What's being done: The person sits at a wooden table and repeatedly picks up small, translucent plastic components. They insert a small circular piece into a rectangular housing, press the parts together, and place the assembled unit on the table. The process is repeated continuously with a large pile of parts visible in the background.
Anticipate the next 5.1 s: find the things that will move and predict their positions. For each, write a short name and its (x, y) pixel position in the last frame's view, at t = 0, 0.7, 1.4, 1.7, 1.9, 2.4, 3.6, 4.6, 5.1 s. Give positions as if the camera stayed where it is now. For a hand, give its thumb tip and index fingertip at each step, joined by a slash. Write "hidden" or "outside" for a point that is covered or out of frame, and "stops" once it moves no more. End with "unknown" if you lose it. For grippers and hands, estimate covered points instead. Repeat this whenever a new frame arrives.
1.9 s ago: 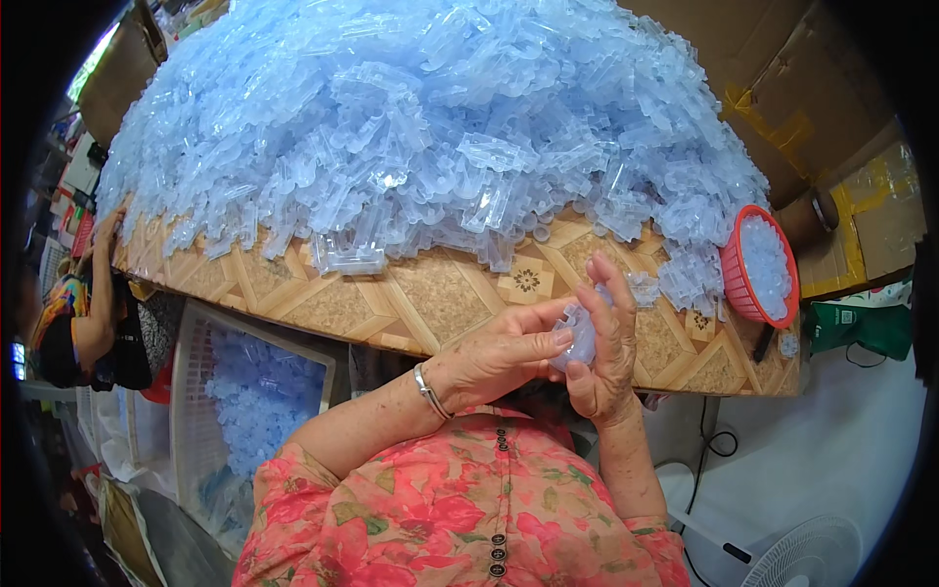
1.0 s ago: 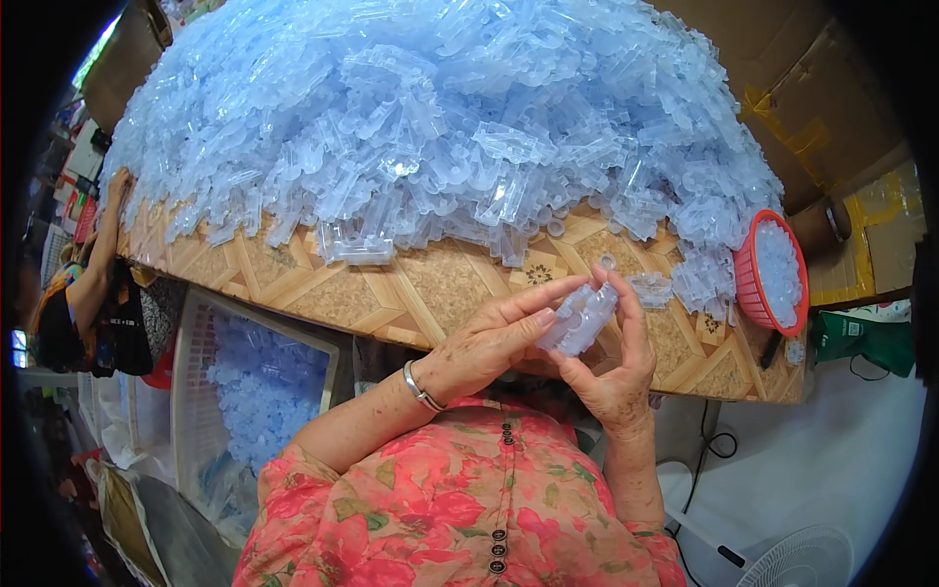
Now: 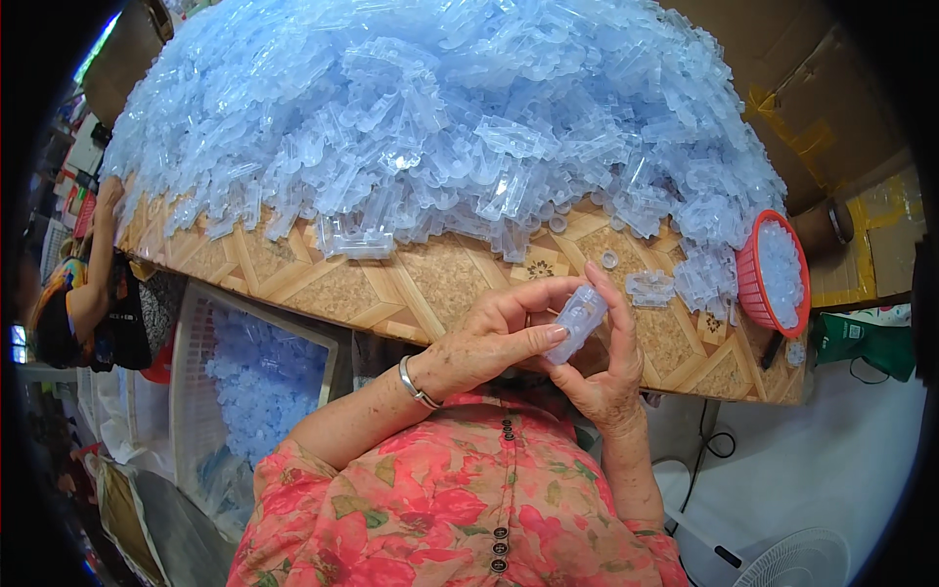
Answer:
small clear plastic ring: (609, 260) (609, 260) (609, 260) (609, 260) (606, 266) (598, 280) hidden hidden hidden
left hand: (560, 331)/(582, 282) (576, 349)/(589, 269) (549, 327)/(556, 289) (551, 328)/(557, 287) (551, 329)/(556, 286) (547, 327)/(551, 280) (553, 326)/(557, 283) (565, 312)/(582, 305) (550, 323)/(573, 294)
right hand: (544, 359)/(595, 280) (542, 339)/(611, 278) (568, 333)/(581, 298) (603, 298)/(614, 265) (610, 270)/(611, 248) (598, 298)/(606, 282) (560, 322)/(575, 285) (568, 306)/(573, 312) (574, 298)/(575, 297)

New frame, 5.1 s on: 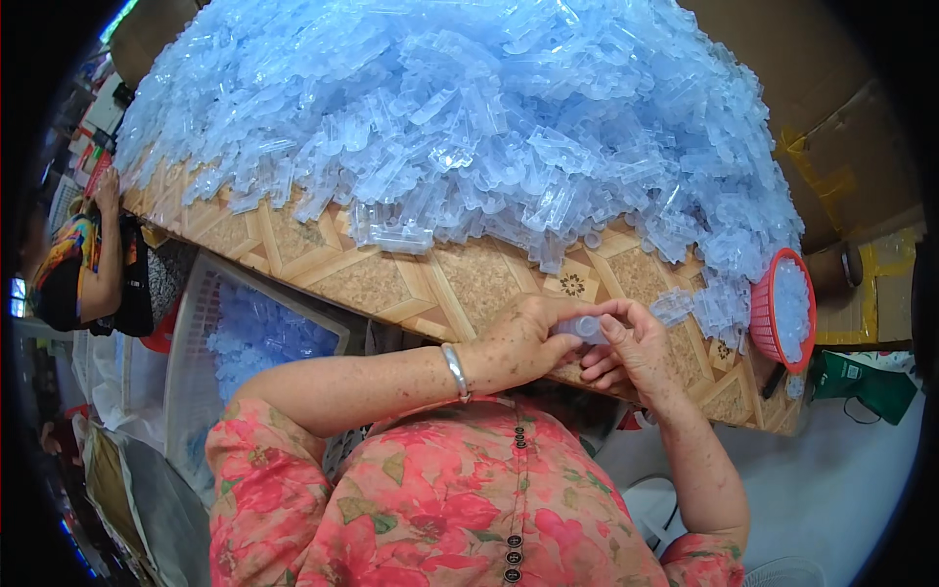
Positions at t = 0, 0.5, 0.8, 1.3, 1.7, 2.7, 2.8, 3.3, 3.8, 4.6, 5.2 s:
translucent two-part plastic housing: (582, 327) (219, 344) hidden hidden hidden hidden hidden hidden hidden hidden hidden
translucent plastic housing half: (550, 254) (550, 254) (546, 258) (598, 326) (602, 324) (595, 301) (594, 288) (591, 280) (603, 309) (603, 322) (601, 308)
translucent plastic housing half: hidden hidden hidden hidden hidden hidden hidden hidden hidden (633, 235) (628, 342)
left hand: (573, 336)/(597, 311) (230, 345)/(219, 306) (412, 333)/(423, 280) (570, 339)/(593, 278) (574, 335)/(594, 284) (570, 320)/(583, 272) (568, 309)/(574, 260) (568, 306)/(568, 250) (583, 329)/(594, 283) (584, 341)/(599, 297) (577, 329)/(584, 283)
right hand: (598, 315)/(596, 313) (574, 339)/(581, 313) (535, 285)/(554, 258) (612, 348)/(618, 326) (669, 338)/(684, 320) (638, 343)/(656, 323) (594, 364)/(607, 345) (570, 339)/(584, 304) (649, 298)/(655, 269) (638, 270)/(644, 259) (619, 370)/(650, 341)

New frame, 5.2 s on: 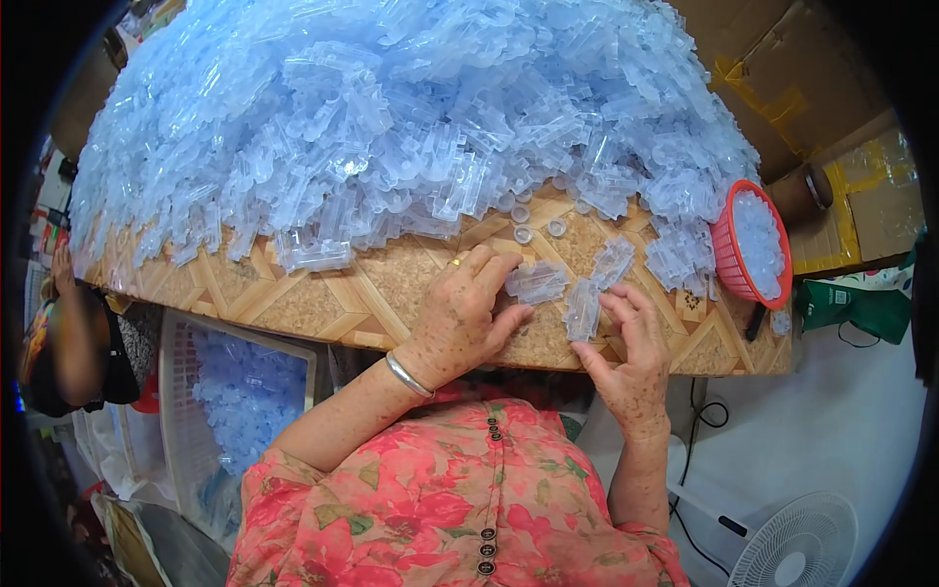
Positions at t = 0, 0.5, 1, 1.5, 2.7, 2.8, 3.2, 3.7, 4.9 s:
translucent plastic housing half: (537, 282) (537, 281) (544, 284) (576, 279) (543, 283) (538, 297) (541, 305) (528, 303) (518, 264)
translucent plastic housing half: (613, 261) (613, 261) (613, 261) (613, 261) (613, 261) (613, 261) (613, 261) (613, 261) (591, 258)
left hand: (524, 307)/(519, 258) (523, 309)/(519, 258) (518, 310)/(535, 251) (527, 316)/(537, 252) (519, 305)/(510, 227) (519, 313)/(525, 252) (521, 315)/(531, 260) (509, 294)/(518, 237) (520, 283)/(505, 243)
right hand: (579, 341)/(605, 304) (572, 341)/(599, 306) (541, 329)/(565, 265) (567, 303)/(581, 255) (571, 302)/(557, 287) (571, 313)/(554, 300) (598, 312)/(589, 286) (548, 340)/(553, 328) (587, 267)/(612, 259)

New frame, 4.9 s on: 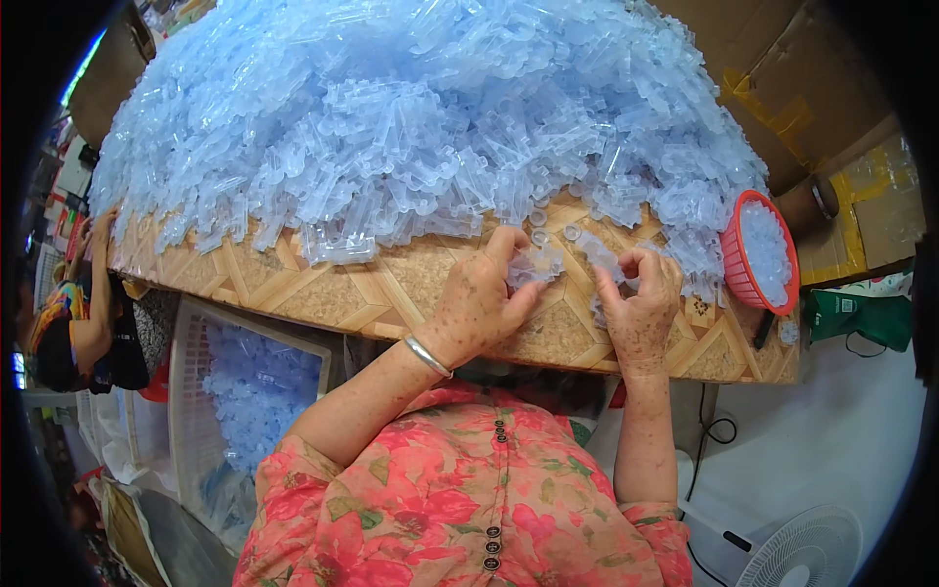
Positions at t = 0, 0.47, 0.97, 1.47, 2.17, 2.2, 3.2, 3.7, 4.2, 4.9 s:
translucent plastic housing half: (534, 267) (553, 282) (546, 285) (558, 296) (563, 309) (564, 310) (567, 297) (572, 287) (578, 300) (550, 307)
translucent plastic housing half: (603, 258) (576, 274) (576, 297) (567, 299) (571, 311) (571, 312) hidden hidden hidden hidden
left hand: (536, 285)/(522, 246) (548, 292)/(555, 253) (535, 293)/(553, 256) (549, 321)/(566, 249) (550, 340)/(570, 261) (550, 341)/(570, 261) (559, 334)/(566, 264) (560, 319)/(563, 264) (549, 324)/(574, 282) (529, 320)/(541, 284)
right hand: (599, 272)/(624, 265) (562, 327)/(582, 281) (560, 329)/(593, 258) (547, 333)/(585, 254) (543, 347)/(588, 271) (543, 347)/(587, 271) (542, 329)/(597, 263) (535, 312)/(600, 252) (554, 334)/(596, 258) (555, 328)/(561, 283)

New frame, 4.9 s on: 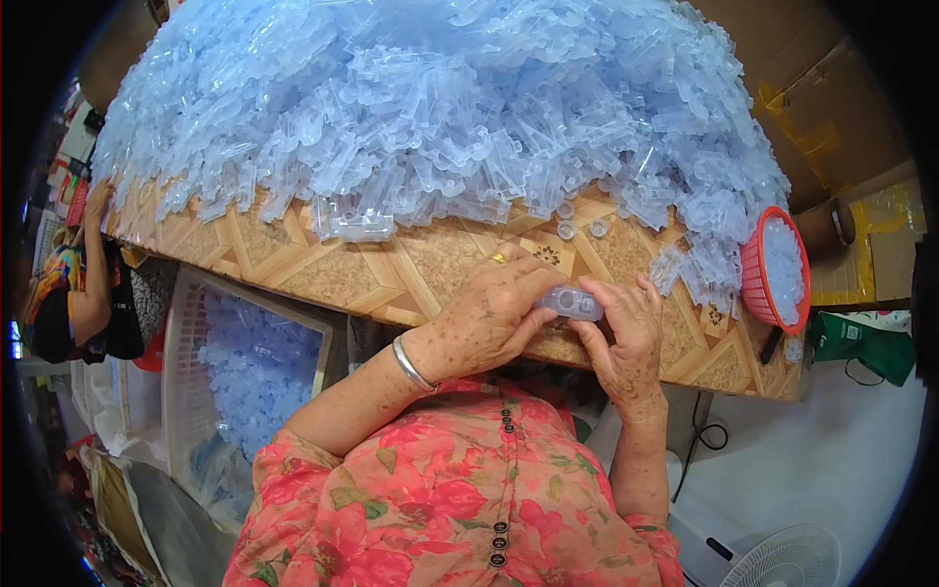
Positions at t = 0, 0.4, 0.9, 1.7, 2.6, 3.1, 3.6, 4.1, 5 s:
translucent plastic housing half: (571, 304) (570, 304) (573, 295) (571, 297) (568, 300) (569, 298) (566, 305) (569, 323) (187, 314)
small clear plastic ring: (599, 227) (599, 227) (595, 227) (608, 253) hidden hidden hidden hidden hidden
left hand: (548, 315)/(564, 280) (550, 320)/(562, 284) (556, 316)/(562, 272) (554, 320)/(561, 272) (554, 317)/(561, 277) (552, 313)/(564, 275) (575, 307)/(581, 292) (562, 307)/(573, 298) (185, 329)/(174, 302)
right hand: (573, 325)/(584, 280) (570, 321)/(580, 284) (606, 243)/(603, 216) (606, 251)/(613, 241) (568, 309)/(576, 286) (563, 311)/(574, 279) (575, 300)/(571, 290) (558, 303)/(565, 303) (646, 284)/(650, 272)

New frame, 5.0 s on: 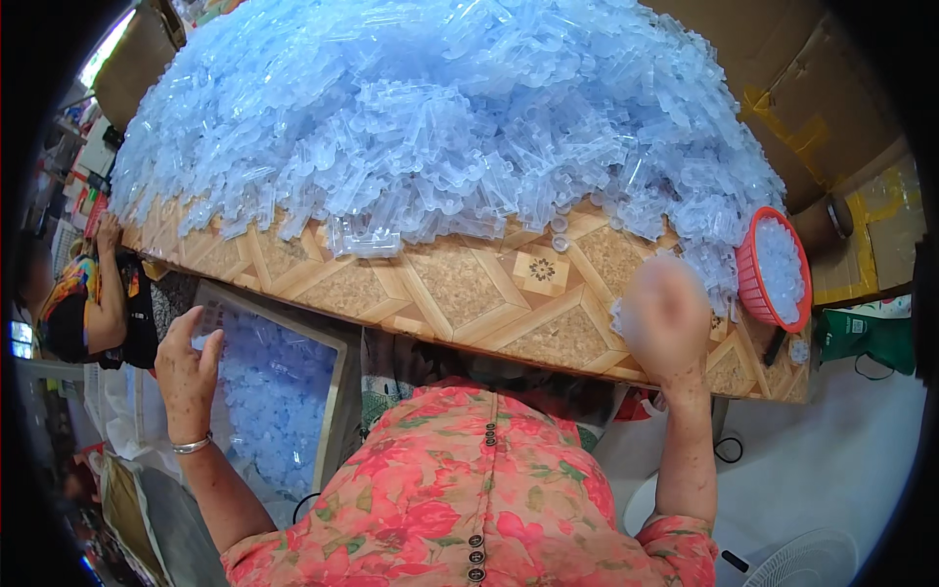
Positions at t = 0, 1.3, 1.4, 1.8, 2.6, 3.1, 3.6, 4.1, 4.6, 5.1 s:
translucent plastic housing half: (621, 316) (621, 316) (621, 316) (623, 315) (627, 314) (640, 317) (588, 303) (588, 303) (602, 310) (594, 304)
translucent plastic housing half: hidden (584, 199) (602, 219) (575, 286) (572, 301) (569, 299) (566, 304) (578, 302) (596, 306) (589, 301)
left hand: (208, 332)/(197, 307) (549, 313)/(562, 284) (549, 312)/(558, 262) (545, 307)/(543, 239) (554, 316)/(555, 260) (551, 323)/(554, 279) (551, 317)/(555, 284) (555, 305)/(555, 262) (577, 321)/(594, 280) (570, 308)/(587, 276)
right hand: (642, 290)/(647, 279) (599, 215)/(607, 202) (619, 227)/(615, 221) (600, 288)/(594, 285) (617, 329)/(627, 318) (634, 349)/(660, 322) (563, 341)/(591, 301) (571, 331)/(600, 281) (580, 338)/(619, 271) (571, 341)/(615, 268)

